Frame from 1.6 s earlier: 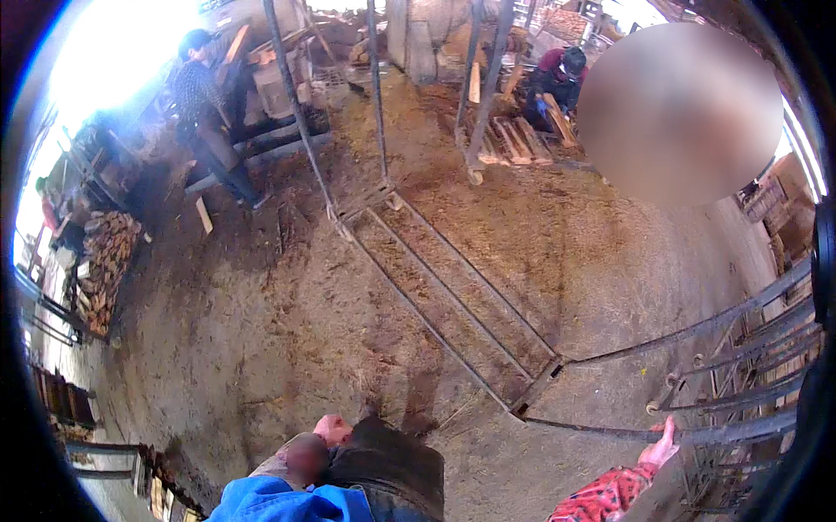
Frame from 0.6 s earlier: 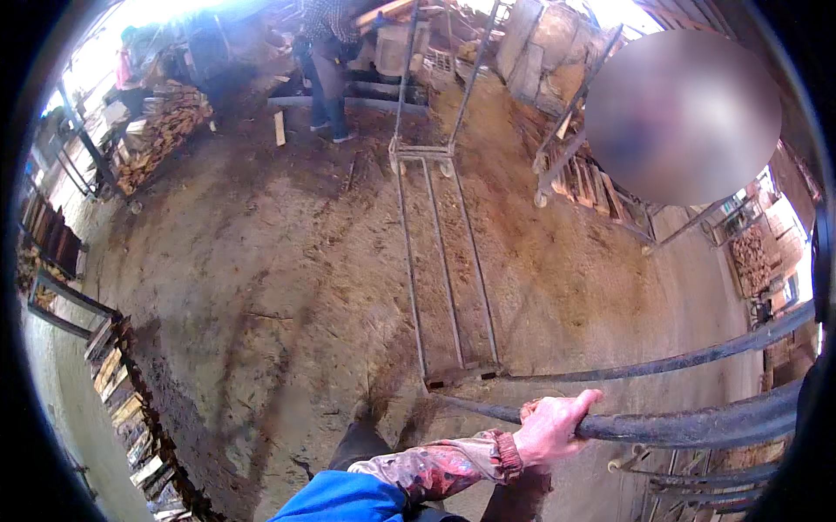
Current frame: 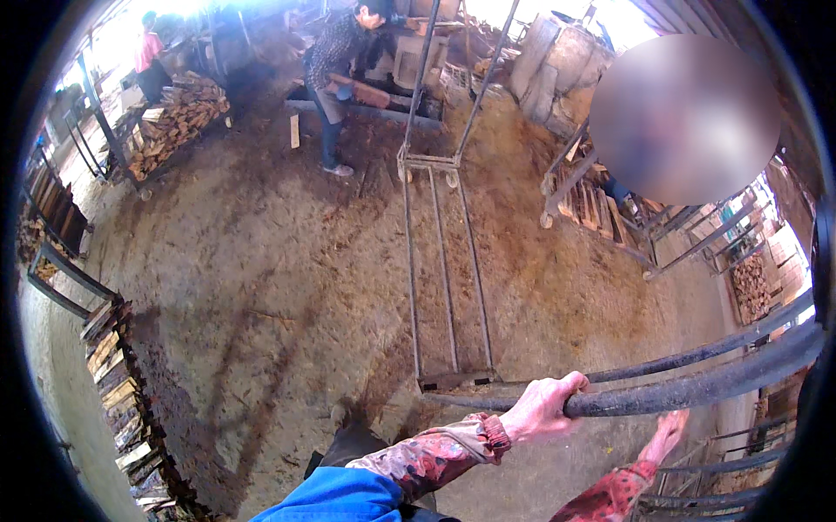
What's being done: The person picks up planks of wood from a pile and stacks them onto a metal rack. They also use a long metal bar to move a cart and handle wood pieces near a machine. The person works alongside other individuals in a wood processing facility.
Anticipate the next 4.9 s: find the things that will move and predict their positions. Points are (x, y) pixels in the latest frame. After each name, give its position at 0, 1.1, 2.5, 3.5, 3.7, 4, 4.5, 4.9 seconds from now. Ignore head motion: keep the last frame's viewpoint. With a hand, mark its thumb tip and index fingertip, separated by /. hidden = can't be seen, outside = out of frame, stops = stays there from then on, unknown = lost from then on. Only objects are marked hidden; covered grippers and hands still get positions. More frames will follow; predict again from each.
metal rack cart with upright poles: (444, 268) (443, 278) (418, 284) (434, 219) (435, 213) (436, 211) (439, 206) (436, 213)
left hand: (577, 416)/(582, 391) (541, 411)/(547, 388) (333, 349)/(329, 343) (413, 185)/(412, 184) (427, 178)/(425, 178) (427, 185)/(420, 186) (406, 193)/(396, 191) (398, 197)/(396, 190)
right hand: (674, 415)/(682, 408) (661, 354)/(661, 359) (551, 421)/(555, 428) (562, 248)/(565, 254) (568, 237)/(571, 243) (565, 241)/(570, 246) (533, 266)/(542, 264) (536, 264)/(544, 267)

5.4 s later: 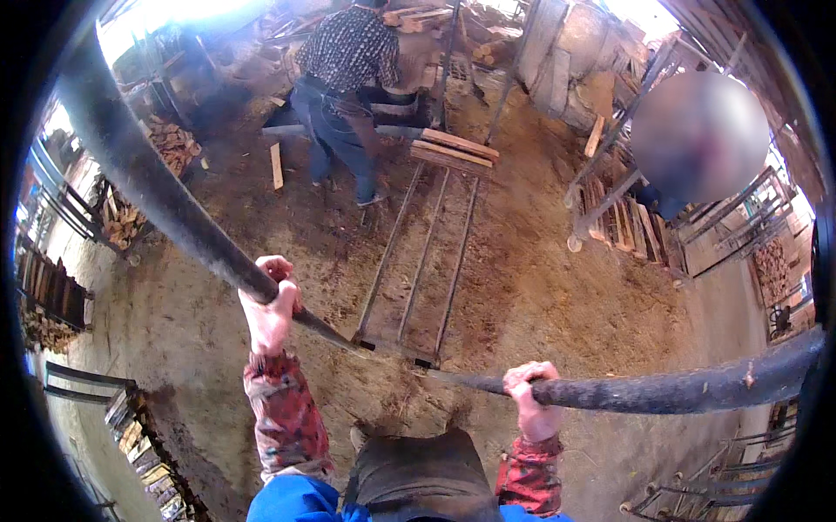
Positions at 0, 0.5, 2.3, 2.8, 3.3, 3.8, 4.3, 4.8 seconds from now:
metal rack cart with upright poles: (422, 254) (400, 282) (382, 205) stops
left hand: (290, 283)/(287, 266) (299, 257)/(291, 236) (191, 230)/(193, 235) (184, 224)/(185, 230) (199, 136)/(200, 140) (260, 70)/(261, 72) (289, 40)/(287, 40) (296, 39)/(294, 39)
right hand: (516, 380)/(527, 380) (519, 354)/(524, 351) (290, 309)/(294, 315) (279, 177)/(283, 183) (270, 117)/(274, 121) (301, 53)/(305, 57) (304, 40)/(306, 43) (329, 34)/(336, 30)

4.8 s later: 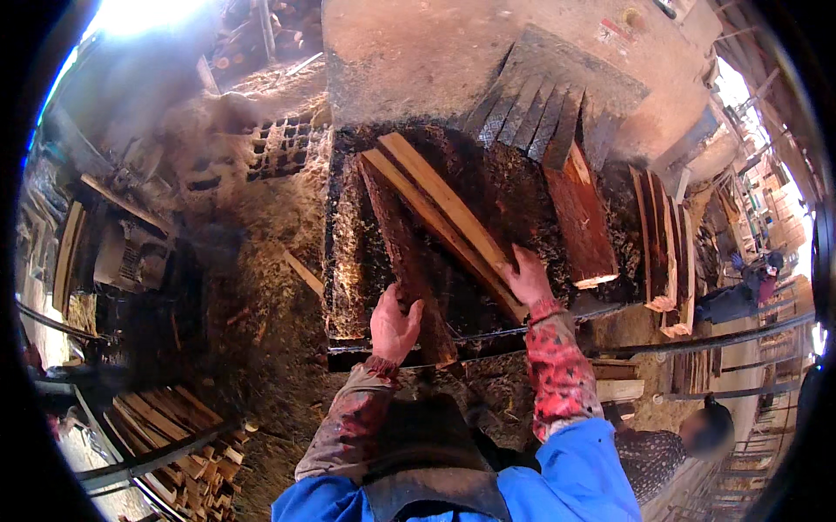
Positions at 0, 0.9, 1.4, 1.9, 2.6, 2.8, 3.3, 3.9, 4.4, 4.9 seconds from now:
light orange wooden plank: (453, 209) (431, 244) (431, 244) (431, 244) (431, 244) (431, 244) (431, 244) hidden hidden hidden
bundle of sawn log slabs with bark: (580, 219) (580, 219) (584, 257) (559, 283) (546, 310) (553, 327) (538, 347) (487, 382) outside outside
reddish plank with bark edges: hidden hidden hidden hidden hidden (584, 299) hidden hidden (605, 484) outside
left hand: (419, 305)/(398, 287) (395, 319)/(386, 297) (542, 323)/(534, 327) (516, 355)/(506, 357) (489, 344)/(499, 346) (483, 365)/(490, 364) (486, 349)/(496, 348) (385, 422)/(413, 401) outside/(464, 482) outside
right hand: (503, 269)/(515, 248) (621, 316)/(624, 315) (593, 316)/(592, 308) (562, 347)/(546, 347) (558, 349)/(547, 345) (554, 365)/(553, 352) (548, 366)/(534, 359) (500, 428)/(499, 396) outside outside

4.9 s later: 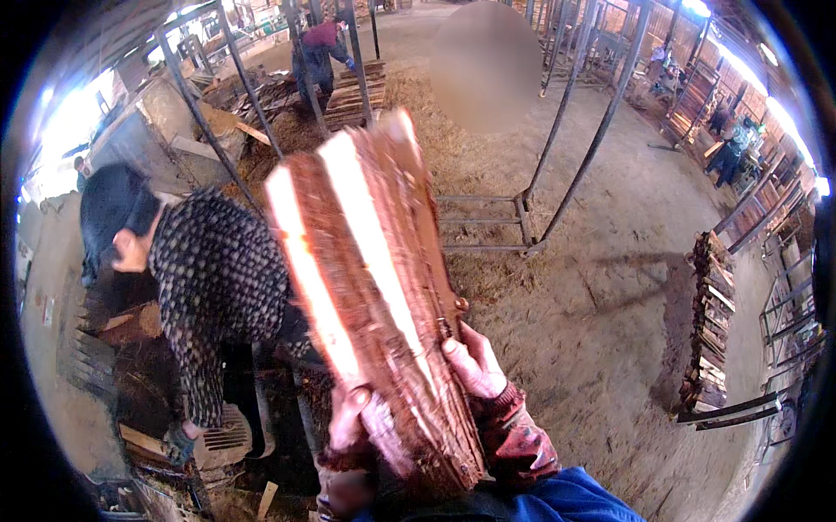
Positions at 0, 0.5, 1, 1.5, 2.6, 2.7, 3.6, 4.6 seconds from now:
bundle of sawn log slabs with bark: (379, 300) (474, 319) (492, 283) (514, 231) (517, 216) stops
reddish plank with bark edges: (333, 359) (498, 284) (515, 265) (535, 223) (541, 245) (536, 252) (480, 344) (449, 427)
left hand: (361, 397)/(368, 374) (453, 312)/(463, 320) (479, 271)/(483, 285) (505, 224)/(505, 235) (534, 269)/(536, 275) (537, 266)/(540, 272) (507, 338)/(507, 334) (471, 413)/(471, 410)
right hand: (446, 343)/(434, 316) (502, 313)/(495, 329) (514, 284)/(509, 299) (536, 230)/(535, 239) (544, 254)/(544, 262) (542, 255)/(542, 263) (497, 319)/(508, 323) (423, 336)/(420, 329)

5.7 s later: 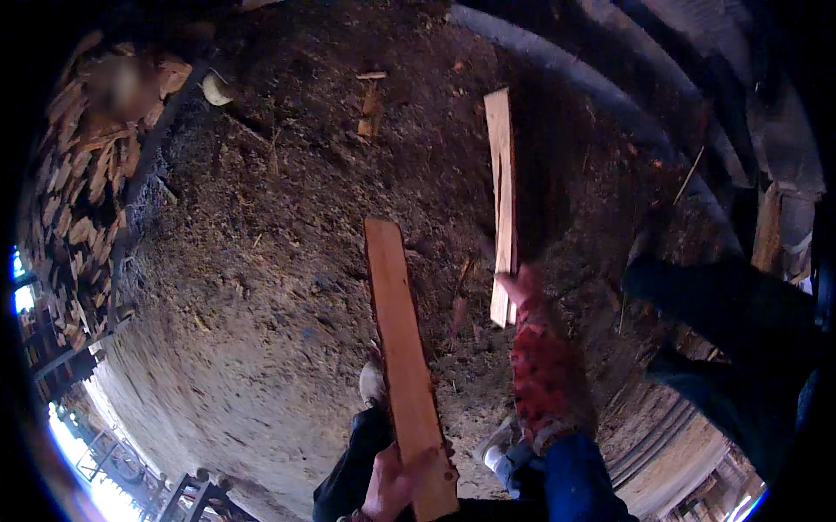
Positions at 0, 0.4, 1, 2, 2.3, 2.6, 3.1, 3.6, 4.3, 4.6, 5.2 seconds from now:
reddish plank with bark edges: (410, 365) (418, 384) (367, 498) hidden hidden hidden hidden hidden hidden hidden hidden
thin pale irregular plank: (504, 209) (482, 364) outside hidden hidden hidden hidden hidden hidden hidden hidden
pale flat wooden plank: (500, 206) (495, 370) outside hidden hidden hidden hidden hidden hidden hidden hidden
left hand: (429, 455)/(436, 447) (430, 442)/(433, 437) outside unknown
right hand: (500, 280)/(515, 263) (484, 415)/(481, 404) (418, 513)/(432, 495) unknown

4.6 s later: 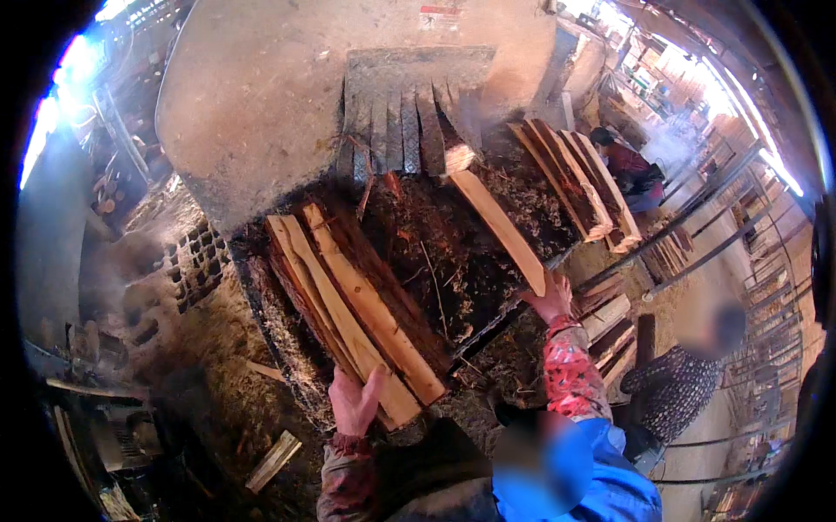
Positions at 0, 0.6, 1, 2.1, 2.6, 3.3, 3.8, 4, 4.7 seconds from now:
thin pale irregular plank: (337, 321) (335, 320) (331, 323) (326, 334) (326, 331) (320, 329) (324, 330) (318, 331) hidden
pale flat wooden plank: (341, 324) (340, 323) (336, 326) (329, 337) (331, 335) (323, 333) (327, 333) (321, 335) hidden
bark slab with pale cut face: (502, 232) (520, 290) (383, 300) (364, 310) (364, 310) (364, 310) hidden hidden hidden
dark rough bark slab: hidden (452, 166) (452, 166) (473, 194) (483, 205) (489, 270) (358, 306) (353, 310) (348, 314)
left hand: (376, 371)/(360, 360) (373, 376)/(350, 365) (361, 370)/(337, 359) (366, 370)/(335, 357) (362, 373)/(335, 359) (359, 371)/(331, 359) (355, 367)/(332, 356) (364, 365)/(334, 354) (367, 367)/(331, 355)
right hand: (523, 298)/(542, 268) (544, 347)/(543, 341) (439, 362)/(435, 340) (484, 215)/(504, 186) (514, 215)/(520, 203) (513, 351)/(527, 325) (406, 390)/(420, 350) (395, 393)/(408, 354) (452, 276)/(456, 265)

